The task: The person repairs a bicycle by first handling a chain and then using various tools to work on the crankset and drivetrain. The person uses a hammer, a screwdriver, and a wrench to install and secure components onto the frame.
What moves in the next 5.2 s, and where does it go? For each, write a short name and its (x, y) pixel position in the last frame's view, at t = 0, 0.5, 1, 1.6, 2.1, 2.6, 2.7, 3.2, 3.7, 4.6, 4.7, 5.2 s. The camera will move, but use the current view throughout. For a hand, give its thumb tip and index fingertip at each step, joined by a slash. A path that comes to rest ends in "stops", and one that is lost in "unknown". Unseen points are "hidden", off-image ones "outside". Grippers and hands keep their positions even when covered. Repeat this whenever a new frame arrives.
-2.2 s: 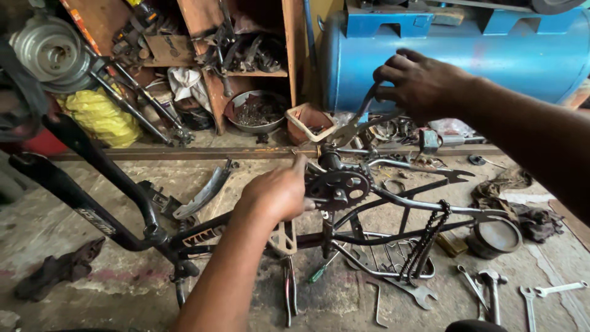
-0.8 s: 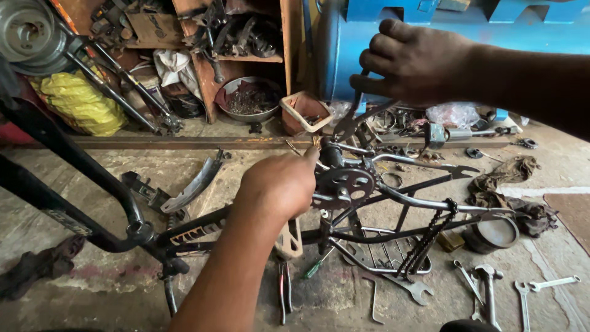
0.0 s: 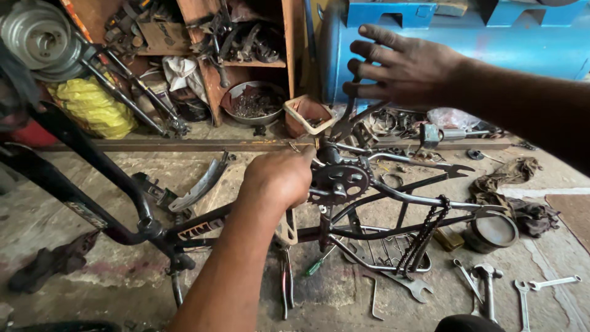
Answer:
large metal pliers with dark handles: (352, 115) (351, 113) (352, 110) (345, 110) (350, 117) (343, 116) (343, 113) (352, 114) (358, 132) (362, 146) (362, 147) (364, 137)
left hand: (293, 175)/(305, 151) (292, 178)/(305, 154) (290, 182)/(305, 150) (292, 180)/(305, 154) (294, 171)/(307, 147) (293, 180)/(304, 152) (293, 180)/(305, 151) (284, 189)/(304, 150) stops
right hand: (403, 87)/(349, 89) (413, 80)/(368, 78) (386, 85)/(360, 68) (397, 103)/(362, 76) (401, 106)/(367, 86) (385, 91)/(341, 82) (379, 81)/(343, 77) (396, 101)/(373, 85) (392, 144)/(383, 120) (401, 163)/(383, 145) (397, 168)/(381, 149) (393, 148)/(377, 117)

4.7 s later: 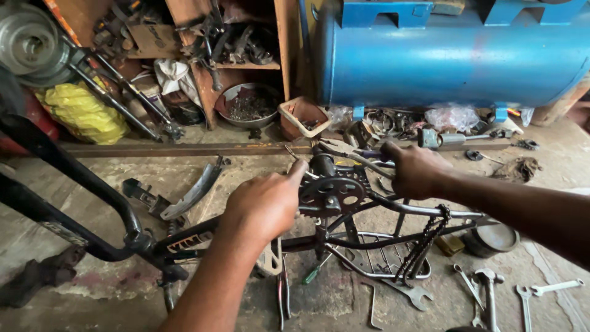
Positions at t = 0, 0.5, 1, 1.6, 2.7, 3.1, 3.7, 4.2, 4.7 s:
large metal pliers with dark handles: (360, 155) (361, 145) (370, 144) (409, 209) (402, 209) (400, 201) (419, 306) (441, 324) (441, 324)
bicycle chain: (424, 243) (424, 243) (424, 243) (424, 243) (424, 243) (424, 243) (424, 243) (432, 244) (446, 234)
crankset with chainring and pedals: (331, 196) (333, 193) (328, 195) (334, 187) (332, 190) (340, 189) (346, 203) stops
left hand: (274, 205)/(299, 157) (275, 203)/(297, 155) (284, 216)/(291, 150) (346, 224)/(344, 228) (348, 223)/(342, 225) (352, 226)/(345, 228) (407, 238)/(394, 234) (421, 241)/(409, 237) (445, 279)/(433, 255)
right hand: (399, 175)/(382, 154) (394, 152)/(377, 120) (389, 152)/(388, 102) (385, 249)/(387, 238) (421, 217)/(409, 188) (449, 199)/(418, 188) (426, 311)/(420, 294) (437, 237)/(446, 233) (489, 185)/(470, 189)

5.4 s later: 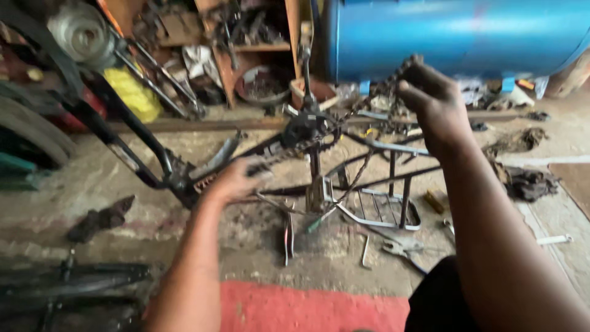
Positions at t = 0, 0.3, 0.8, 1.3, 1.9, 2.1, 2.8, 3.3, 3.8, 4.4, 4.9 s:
bicycle chain: (336, 134) (345, 107) (366, 116) (365, 117) (380, 106) (391, 110) (395, 129) (403, 113) (410, 111) (364, 153) (339, 146)
left hand: (272, 177)/(268, 165) (262, 123)/(258, 118) (291, 120)/(289, 110) (287, 125)/(284, 112) (285, 152)/(274, 143) (287, 157)/(283, 154) (291, 163)/(290, 159) (295, 168)/(292, 166) (293, 161)/(291, 156) (286, 161)/(283, 158) (287, 158)/(280, 151)
right hand: (400, 87)/(409, 62) (420, 82)/(427, 61) (454, 70)/(458, 55) (450, 75)/(453, 62) (476, 62)/(482, 35) (485, 51)/(488, 30) (496, 98)/(494, 97) (499, 67)/(495, 62) (526, 70)/(523, 67) (451, 146)/(453, 139) (417, 128)/(416, 119)

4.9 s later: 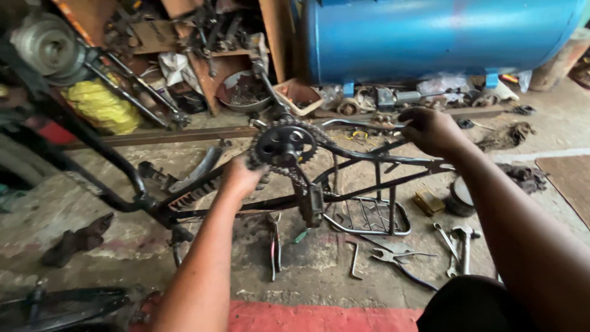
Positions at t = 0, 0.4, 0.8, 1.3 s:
bicycle chain: (318, 152) (303, 162) stops
black bicycle frame: (244, 184) (235, 188) (237, 189) (271, 166)
left hand: (265, 166)/(257, 158) (90, 151)/(63, 155) (87, 155)/(65, 159) (140, 146)/(116, 155)
right hand: (401, 130)/(400, 120) (342, 165)/(349, 153) (337, 160)/(346, 152) (376, 114)/(382, 111)

